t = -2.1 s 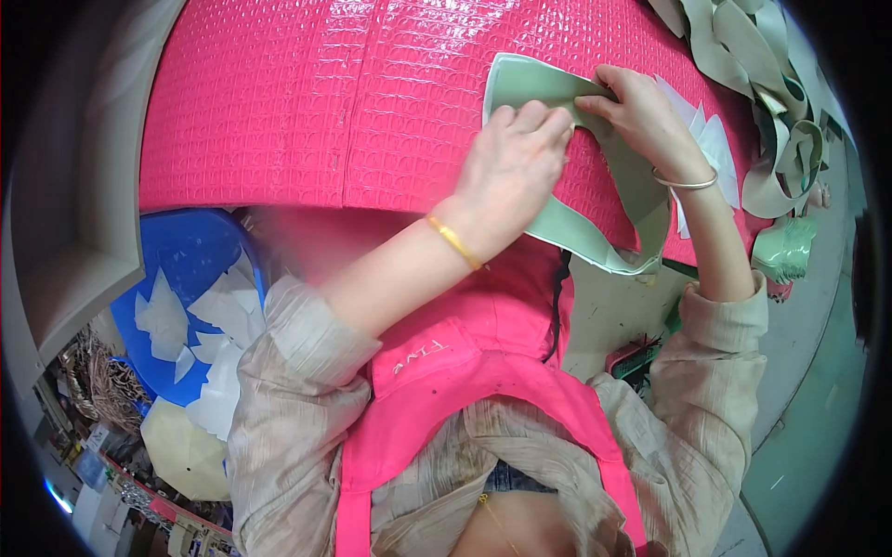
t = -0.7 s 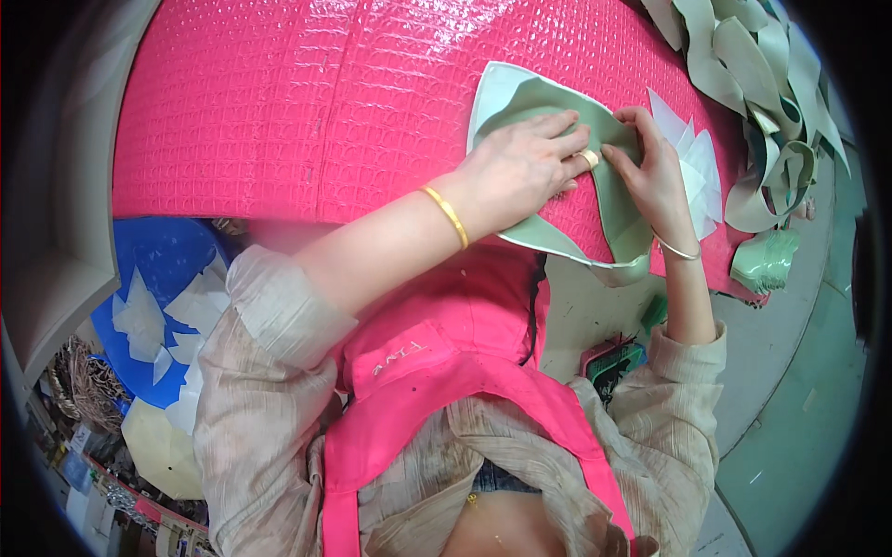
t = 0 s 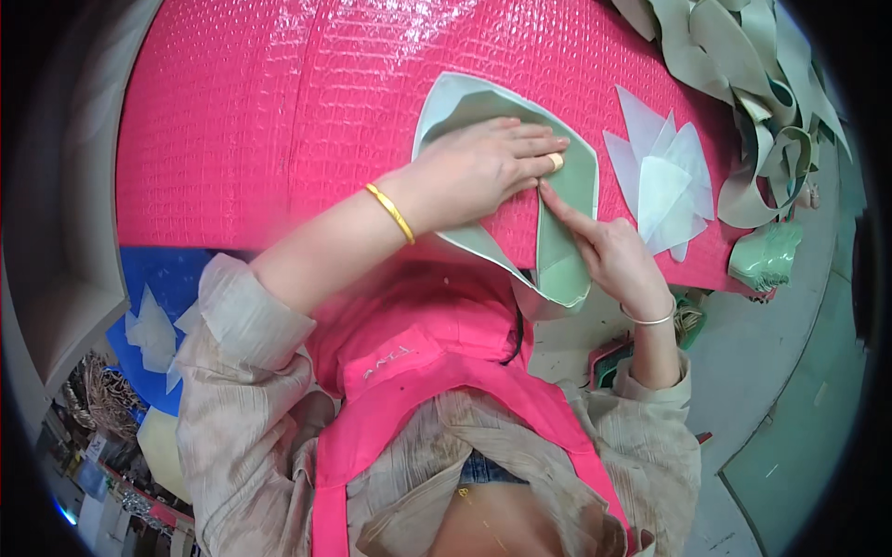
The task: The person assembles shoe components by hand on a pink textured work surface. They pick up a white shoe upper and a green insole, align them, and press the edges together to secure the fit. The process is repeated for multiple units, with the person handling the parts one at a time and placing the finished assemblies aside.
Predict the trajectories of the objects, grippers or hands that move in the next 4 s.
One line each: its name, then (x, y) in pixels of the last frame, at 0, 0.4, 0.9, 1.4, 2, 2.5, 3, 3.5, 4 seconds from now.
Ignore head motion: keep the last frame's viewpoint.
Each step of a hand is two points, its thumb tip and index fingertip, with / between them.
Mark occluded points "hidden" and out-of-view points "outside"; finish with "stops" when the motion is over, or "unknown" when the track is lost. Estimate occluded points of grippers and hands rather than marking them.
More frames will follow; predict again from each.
mint green shoe upper: (560, 202) (558, 192) (495, 134) (484, 124) (516, 117) (568, 125) (609, 178) (830, 325) (771, 249)
left hand: (532, 182)/(562, 158) (523, 191)/(556, 156) (486, 20)/outside (432, 39)/(443, 39) (520, 22)/(522, 34) (616, 73)/(606, 41) (541, 276)/(541, 259) (641, 205)/(645, 191) (755, 162)/(785, 142)
right hand: (585, 242)/(548, 191) (571, 240)/(569, 180) (525, 181)/(524, 105) (646, 124)/(666, 95) (511, 209)/(530, 231) (626, 158)/(618, 128) (718, 146)/(707, 127) (828, 273)/(824, 281) (792, 229)/(799, 235)

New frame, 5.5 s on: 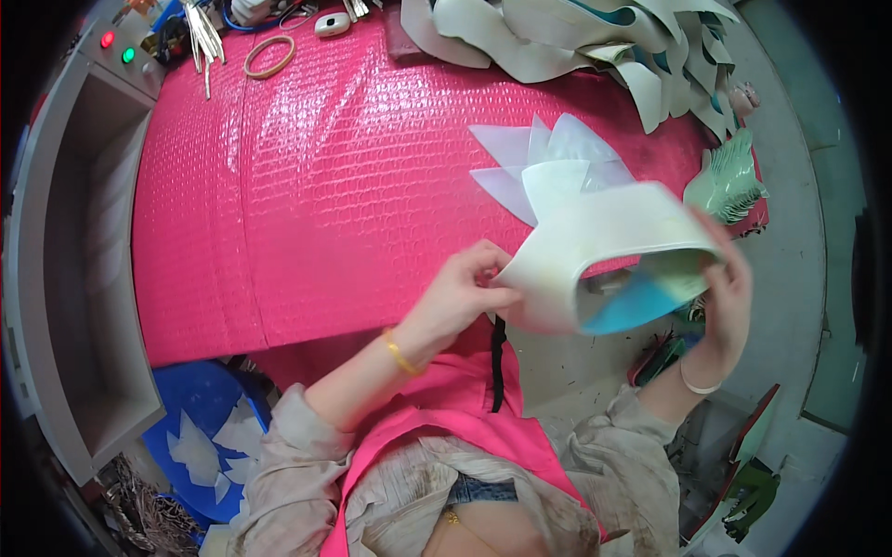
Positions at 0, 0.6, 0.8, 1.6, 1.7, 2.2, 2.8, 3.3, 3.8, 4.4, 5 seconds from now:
shoe upper with white backing and teal lining: (606, 251) (379, 280) (379, 280) (379, 280) (379, 280) (379, 280) (379, 280) (326, 303) (341, 326) (350, 320) (294, 298)
translucent triangular toe stiffener: (555, 184) (555, 184) (555, 184) (555, 184) (557, 198) (677, 300) (423, 233) (352, 249) (322, 266) (324, 256) (285, 236)
left hand: (516, 298)/(521, 252) (366, 162)/(393, 133) (513, 153)/(548, 115) (520, 175)/(572, 124) (511, 184)/(561, 130) (527, 178)/(588, 136) (299, 198)/(305, 188) (306, 291)/(306, 277) (294, 264)/(292, 279) (309, 309)/(306, 265) (150, 282)/(140, 264)
right hand: (706, 263)/(698, 218) (588, 162)/(589, 152) (589, 171)/(591, 161) (576, 173)/(578, 166) (581, 174)/(582, 169) (703, 275)/(703, 269) (436, 230)/(421, 224) (359, 245)/(352, 249) (350, 252)/(364, 264) (382, 257)/(399, 252) (313, 265)/(294, 256)

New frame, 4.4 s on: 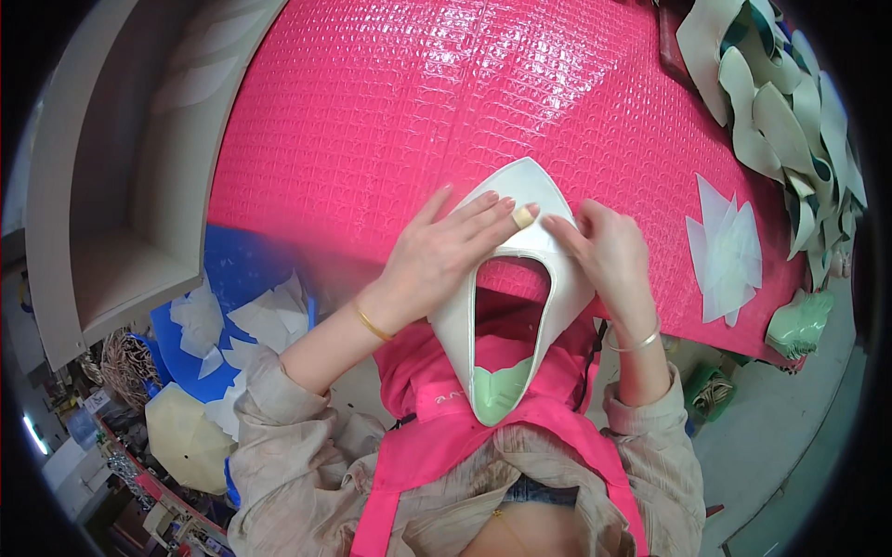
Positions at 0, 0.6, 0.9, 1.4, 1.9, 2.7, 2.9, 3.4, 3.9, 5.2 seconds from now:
shoe upper with white backing and teal lining: (513, 278) (494, 235) (489, 132) (489, 132) (489, 132) (489, 132) (489, 132) (489, 132) (552, 144) outside
translucent triangular toe stiffener: (519, 199) (520, 161) (535, 80) (535, 80) (535, 80) (535, 80) (535, 80) (535, 80) (560, 65) hidden
white curved heel stiffener: hidden (202, 72) (202, 72) (202, 72) (186, 78) (114, 160) (99, 215) (610, 263) (675, 242) (729, 178)
left hand: (484, 249)/(524, 206) (268, 119)/(266, 91) (222, 73)/(224, 46) (211, 72)/(200, 38) (190, 87)/(173, 57) unknown
right hand: (572, 233)/(589, 237) (553, 217)/(546, 198) (590, 136)/(585, 101) (563, 139)/(553, 120) (476, 178)/(476, 162) (205, 172)/(191, 75) (149, 249)/(153, 197) (629, 252)/(594, 183) (692, 243)/(682, 202) (705, 198)/(779, 149)

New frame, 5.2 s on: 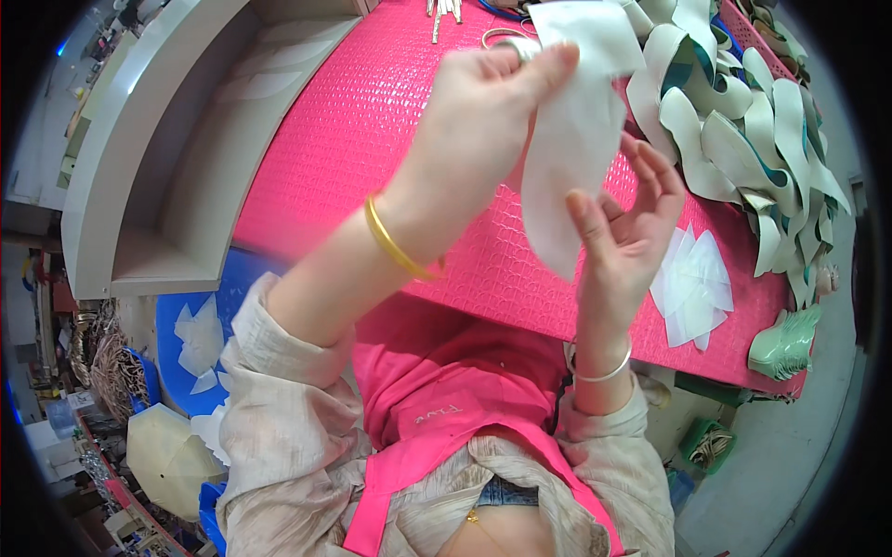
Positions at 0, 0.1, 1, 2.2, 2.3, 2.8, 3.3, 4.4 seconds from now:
shoe upper with white backing and teal lining: (592, 35) (609, 25) (607, 30) (553, 147) (570, 149) (582, 162) (580, 163) (577, 184)
translucent triangular toe stiffener: hidden hidden hidden (542, 81) (563, 84) (571, 111) (573, 107) (571, 133)
white curved heel stiffener: (571, 160) (577, 136) (574, 112) (569, 217) (584, 220) (623, 217) (604, 219) (568, 245)
left hand: (572, 45)/(586, 90) (578, 18)/(594, 61) (594, 63)/(591, 54) (519, 240)/(528, 222) (528, 240)/(538, 222) (559, 257)/(572, 234) (537, 263)/(554, 242) (544, 283)/(547, 246)
right hand: (575, 186)/(649, 139) (566, 181)/(637, 137) (569, 147)/(601, 129) (617, 221)/(622, 225) (633, 226)/(643, 227) (681, 189)/(677, 179) (641, 178)/(665, 166) (600, 201)/(601, 184)

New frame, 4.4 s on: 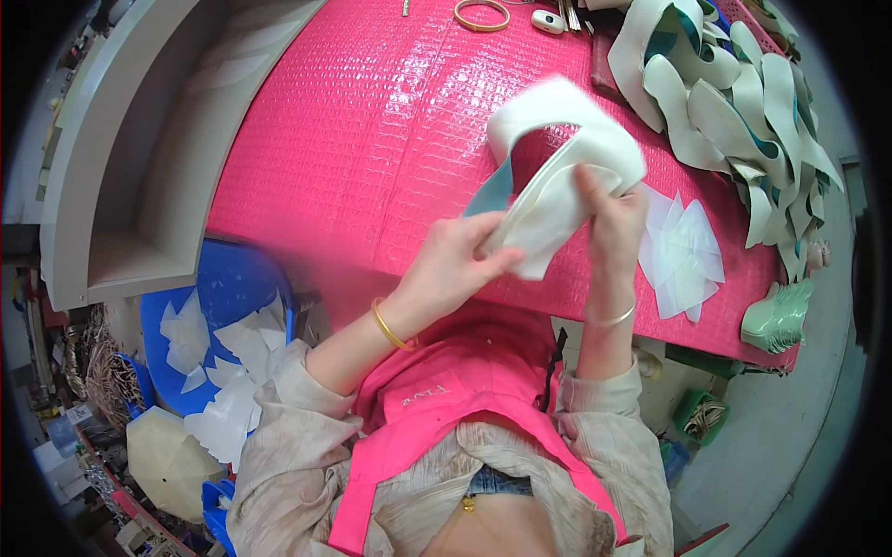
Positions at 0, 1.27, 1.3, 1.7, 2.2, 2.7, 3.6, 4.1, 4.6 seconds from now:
shoe upper with white backing and teal lining: (557, 153) (503, 118) (501, 117) (495, 102) (474, 100) (484, 100) (453, 136) (507, 58) (518, 49)
translucent triangular toe stiffener: (551, 102) hidden hidden hidden (416, 70) hidden hidden hidden hidden
white curved heel stiffener: (551, 216) (487, 137) (488, 135) (489, 118) (488, 122) (487, 126) hidden hidden hidden
left hand: (527, 256)/(528, 217) (430, 78)/(477, 102) (430, 78)/(477, 100) (444, 71)/(469, 87) (546, 205)/(520, 218) (481, 176)/(492, 158) (397, 100)/(399, 131) outside (458, 6)/(505, 7)
right hand: (583, 168)/(584, 151) (494, 201)/(490, 188) (501, 198)/(493, 187) (508, 168)/(501, 195) (579, 104)/(536, 110) (528, 153)/(506, 116) (491, 33)/(499, 55) (495, 48)/(510, 7) (638, 10)/(591, 1)

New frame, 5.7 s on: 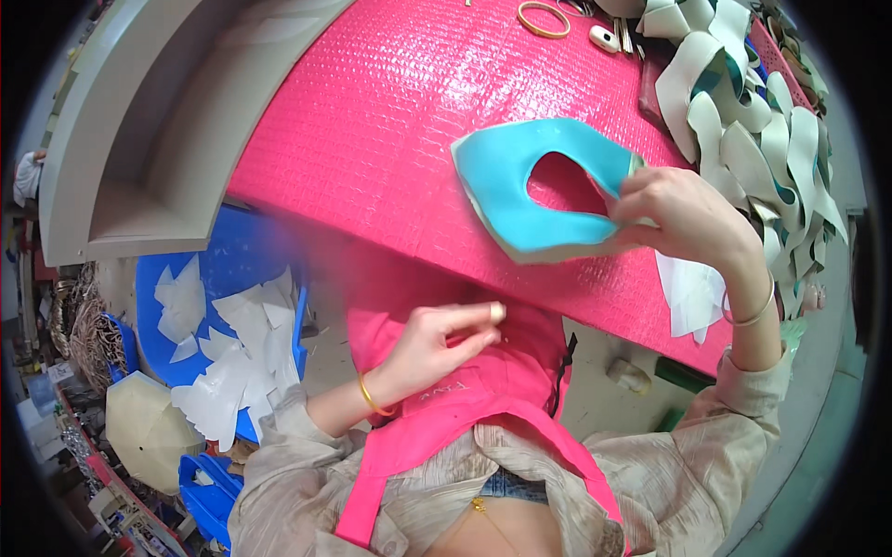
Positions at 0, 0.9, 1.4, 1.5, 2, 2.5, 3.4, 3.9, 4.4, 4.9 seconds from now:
shoe upper with white backing and teal lining: (544, 188) (551, 122) (519, 171) (513, 170) (500, 160) (495, 170) (537, 167) (577, 157) (562, 162) (569, 163)
left hand: (487, 346)/(497, 300) (554, 168)/(552, 160) (516, 224)/(520, 216) (515, 222)/(519, 212) (529, 197)/(504, 188) (532, 234)/(540, 207) (569, 237)/(570, 219) (566, 239)/(566, 223) (576, 234)/(578, 208) (596, 229)/(599, 207)
right hand: (626, 238)/(623, 216) (618, 174)/(617, 171) (575, 228)/(571, 218) (580, 219)/(575, 216) (555, 196)/(572, 177) (556, 196)/(562, 178) (593, 187)/(591, 183) (621, 190)/(622, 188) (616, 189)/(606, 174) (610, 191)/(612, 174)

